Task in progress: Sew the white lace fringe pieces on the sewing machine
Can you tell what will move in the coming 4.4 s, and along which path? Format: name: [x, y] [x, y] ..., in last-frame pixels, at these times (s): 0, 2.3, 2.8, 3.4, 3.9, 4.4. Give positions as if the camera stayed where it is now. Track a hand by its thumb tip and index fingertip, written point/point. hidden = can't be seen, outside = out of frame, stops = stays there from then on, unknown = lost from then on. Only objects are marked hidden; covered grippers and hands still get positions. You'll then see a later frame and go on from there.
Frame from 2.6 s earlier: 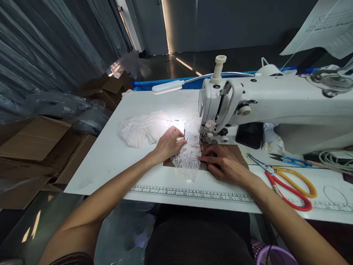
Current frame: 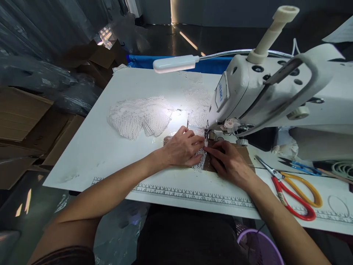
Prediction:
white lace fringe piece: [199, 153] [189, 138] [193, 139] [196, 139] [197, 141] [192, 139]

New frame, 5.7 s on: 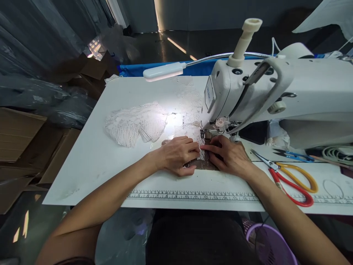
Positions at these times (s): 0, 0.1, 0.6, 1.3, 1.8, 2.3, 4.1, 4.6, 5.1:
white lace fringe piece: [196, 141] [195, 141] [195, 135] [193, 131] [192, 125] [192, 124] [189, 127] stops
left hand: [194, 166]/[198, 159] [195, 165]/[198, 158] [196, 163]/[200, 152] [199, 158]/[200, 144] [201, 157]/[201, 139] [202, 156]/[201, 137] [137, 135]/[130, 121] [103, 127]/[104, 125] [120, 132]/[122, 131]
right hand: [209, 156]/[202, 146] [209, 155]/[202, 145] [209, 151]/[202, 141] [210, 152]/[203, 142] [220, 148]/[214, 145] [217, 144]/[215, 138] unknown

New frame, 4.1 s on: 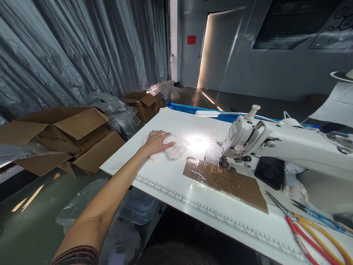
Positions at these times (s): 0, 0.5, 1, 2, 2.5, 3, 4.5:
white lace fringe piece: [212, 151] [212, 151] [212, 151] [215, 147] [215, 140] [202, 156] [200, 152]
white lace fringe piece: [157, 146] [154, 146] [161, 142] [222, 177] [222, 173] [216, 169] [216, 169]
left hand: [174, 144]/[171, 134] [157, 132]/[156, 131] [168, 137]/[169, 137] [216, 154]/[216, 155] [220, 145]/[220, 146] [204, 154]/[203, 155] [194, 151]/[199, 155]

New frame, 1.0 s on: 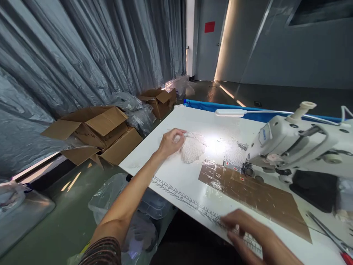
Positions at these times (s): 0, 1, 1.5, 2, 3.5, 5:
white lace fringe piece: [234, 155] [237, 151] [236, 142] [221, 161] [219, 156] [210, 137]
white lace fringe piece: [175, 144] [240, 191] [242, 188] [237, 189] stops
left hand: [183, 138]/[183, 138] [238, 159]/[238, 160] [242, 148]/[242, 149] [224, 159]/[223, 159] [212, 156]/[218, 160] [210, 127]/[210, 121]

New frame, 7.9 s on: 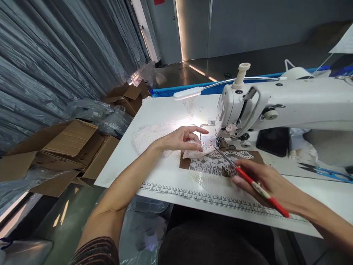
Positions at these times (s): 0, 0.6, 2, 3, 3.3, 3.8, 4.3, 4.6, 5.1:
white lace fringe piece: [196, 153] [195, 155] hidden [207, 127] stops
white lace fringe piece: [216, 166] [216, 166] [216, 166] [212, 163] [208, 163] stops
red and yellow handled scissors: [251, 182] [235, 166] [333, 201] [334, 205] stops
right hand: [235, 178]/[238, 175] [215, 168]/[220, 168] [282, 177]/[273, 164] [218, 153]/[216, 148] [226, 155]/[220, 151] [227, 161]/[216, 151] [228, 163]/[215, 156] [230, 163]/[217, 156] [228, 171]/[215, 164]

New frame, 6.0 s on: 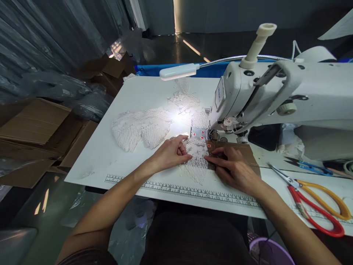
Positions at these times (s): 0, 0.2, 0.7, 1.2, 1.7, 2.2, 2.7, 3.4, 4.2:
white lace fringe piece: [196, 156] [196, 156] [196, 159] [196, 163] [201, 164] [200, 163] [201, 163] [195, 157] [201, 156]
left hand: [193, 158]/[191, 140] [193, 157]/[191, 139] [199, 151]/[198, 145] [201, 158]/[196, 157] [208, 163]/[207, 139] [207, 157]/[205, 135] [208, 156]/[207, 136] [204, 144]/[200, 130] [203, 154]/[207, 146]
right hand: [217, 167]/[204, 160] [217, 167]/[204, 159] [217, 167]/[204, 158] [209, 162]/[204, 140] [207, 153]/[205, 153] [208, 151]/[205, 143] [208, 151]/[206, 143] [215, 159]/[204, 153] [220, 156]/[209, 148]

